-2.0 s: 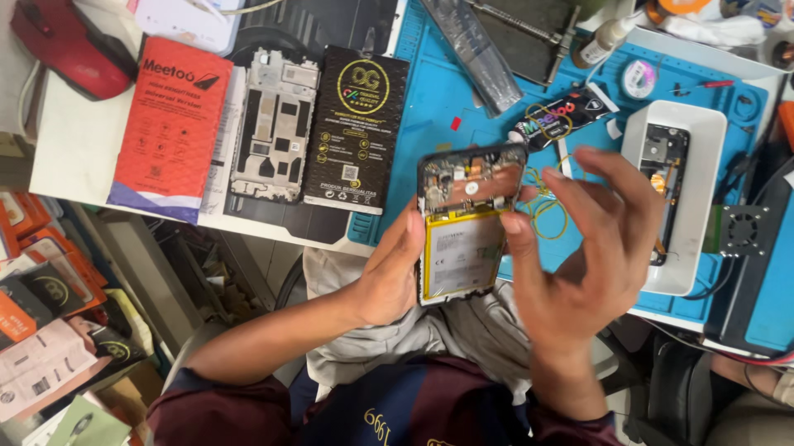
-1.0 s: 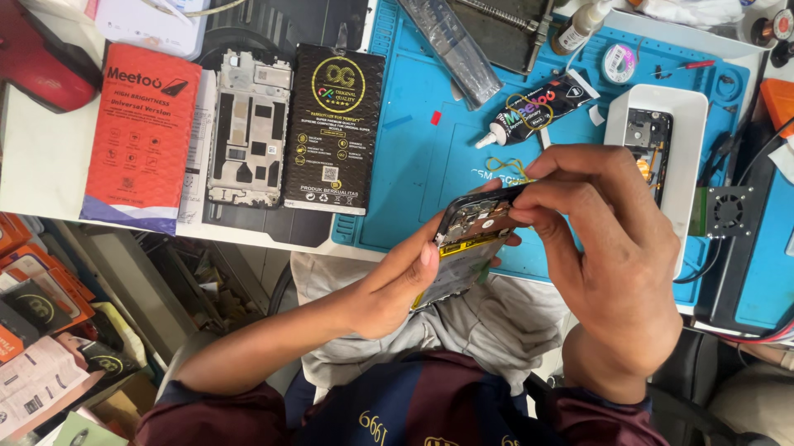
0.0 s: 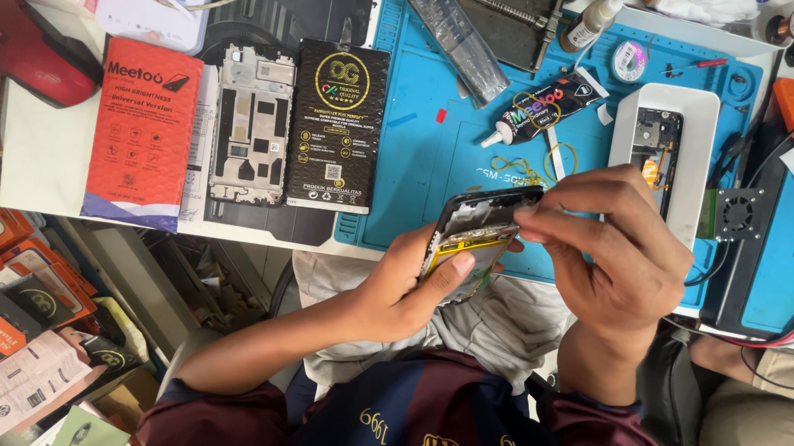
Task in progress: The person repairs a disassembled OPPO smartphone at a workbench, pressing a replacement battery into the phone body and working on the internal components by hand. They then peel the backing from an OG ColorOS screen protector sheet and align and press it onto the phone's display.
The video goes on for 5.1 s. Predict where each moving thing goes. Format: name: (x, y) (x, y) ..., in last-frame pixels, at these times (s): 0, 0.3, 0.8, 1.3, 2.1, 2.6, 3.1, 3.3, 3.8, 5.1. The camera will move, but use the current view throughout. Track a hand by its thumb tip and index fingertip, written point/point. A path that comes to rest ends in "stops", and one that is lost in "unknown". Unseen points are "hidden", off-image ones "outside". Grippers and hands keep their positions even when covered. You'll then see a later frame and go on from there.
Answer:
opened black smartphone with yellow-edged battery: (478, 242) (488, 253) (498, 263) (500, 258) (431, 221) (409, 242) (404, 217) (417, 211) (455, 229) (469, 231)
left hand: (467, 255)/(504, 225) (471, 278)/(484, 220) (484, 287)/(497, 223) (481, 271)/(487, 209) (433, 243)/(419, 186) (412, 252)/(388, 194) (404, 235)/(384, 171) (425, 244)/(411, 165) (463, 248)/(449, 169) (456, 247)/(454, 184)
right hand: (513, 219)/(532, 205) (527, 234)/(538, 240) (527, 250)/(546, 256) (517, 266)/(558, 240) outside unknown

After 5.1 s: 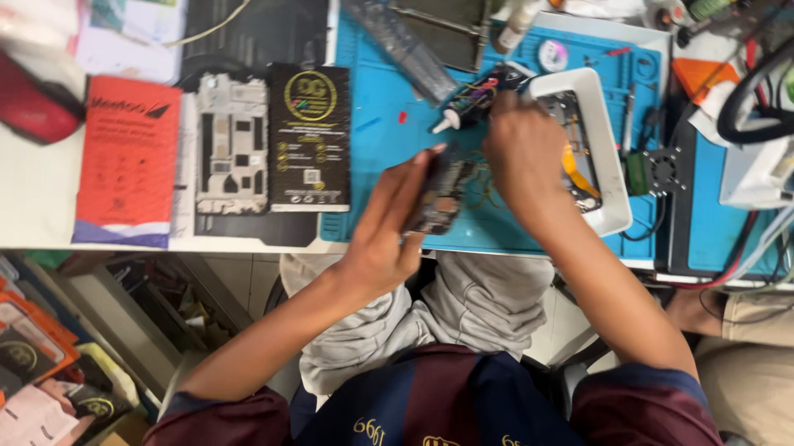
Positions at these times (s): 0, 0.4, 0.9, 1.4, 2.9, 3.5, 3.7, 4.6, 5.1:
opened black smartphone with yellow-edged battery: (437, 195) (432, 184) (427, 180) (420, 182) (428, 184) stops
metal tweezers: hidden hidden (496, 264) (451, 271) (450, 260) stops
left hand: (429, 213)/(418, 155) (421, 213)/(405, 153) (418, 212)/(402, 147) (428, 204)/(399, 144) (437, 204)/(408, 148) stops
right hand: (499, 129)/(506, 113) (518, 145)/(522, 137) (460, 258)/(483, 239) (428, 261)/(448, 254) (436, 254)/(447, 246) (439, 254)/(453, 245) (440, 255)/(452, 246) stops

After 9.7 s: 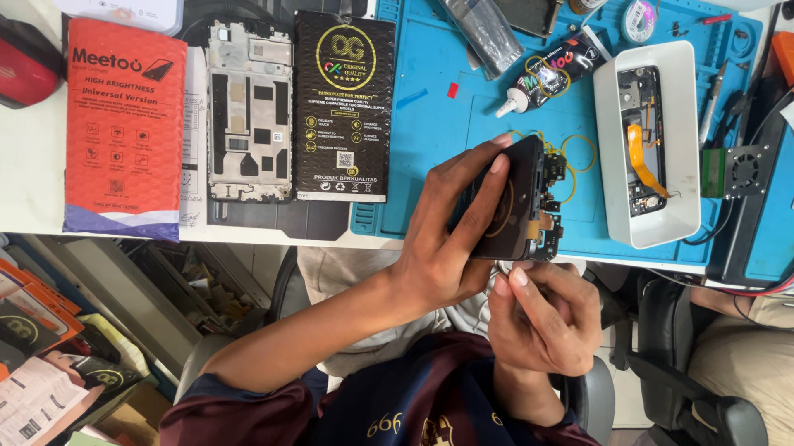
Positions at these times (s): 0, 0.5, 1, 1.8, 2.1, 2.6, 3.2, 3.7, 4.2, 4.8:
metal tweezers: (505, 270) (508, 269) (505, 269) (502, 271) (501, 270) (500, 271) (500, 271) (502, 271) (586, 218) (587, 232)
left hand: (517, 230)/(503, 159) (513, 227)/(504, 159) (509, 223)/(502, 156) (514, 222)/(500, 155) (514, 223)/(500, 156) (513, 226)/(499, 156) (518, 230)/(500, 156) (517, 229)/(499, 160) (501, 231)/(495, 158) (497, 240)/(487, 160)
right hand: (497, 273)/(516, 271) (499, 274)/(520, 269) (501, 272)/(521, 269) (499, 275)/(519, 270) (499, 276)/(518, 271) (498, 273)/(512, 269) (498, 275)/(512, 269) (496, 280)/(514, 272) (533, 275)/(566, 221) (538, 263)/(568, 234)

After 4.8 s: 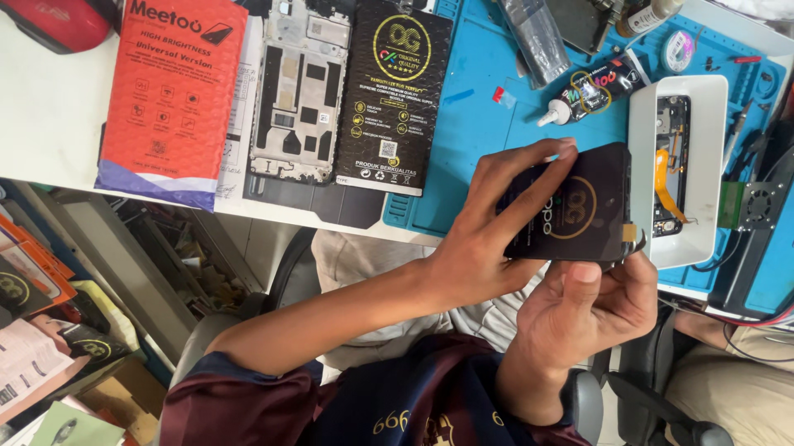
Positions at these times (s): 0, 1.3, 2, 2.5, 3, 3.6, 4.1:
opened black smartphone with yellow-edged battery: (567, 206) (541, 202) (567, 220) (576, 230) (557, 243) (555, 255) (574, 251)
metal tweezers: (638, 244) (651, 222) (679, 182) (671, 203) (656, 219) (651, 231) (666, 218)
left hand: (546, 243)/(563, 161) (539, 221)/(571, 188) (573, 221)/(609, 194) (567, 193)/(596, 176) (545, 200)/(547, 207) (542, 204)/(540, 215) (563, 199)/(599, 171)
right hand: (588, 269)/(614, 244) (615, 224)/(652, 195) (639, 175)/(665, 155) (636, 202)/(665, 178) (618, 215)/(640, 200) (611, 238)/(639, 222) (629, 232)/(658, 208)

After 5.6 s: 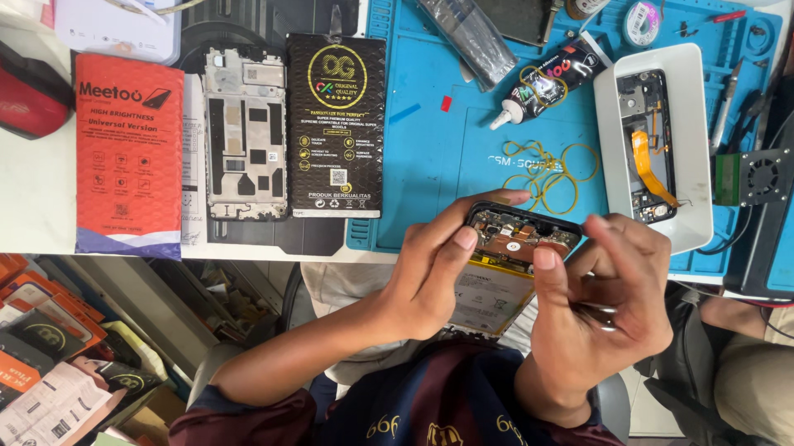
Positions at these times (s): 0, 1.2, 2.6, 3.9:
opened black smartphone with yellow-edged battery: (504, 270) (504, 278) (498, 248) (479, 238)
metal tweezers: (595, 312) (613, 255) (598, 186) (530, 153)
left hand: (472, 225)/(518, 197) (480, 232)/(508, 199) (487, 216)/(480, 137) (471, 204)/(463, 152)
right hand: (539, 244)/(592, 224) (567, 254)/(581, 232) (567, 201)/(569, 171) (515, 201)/(523, 175)

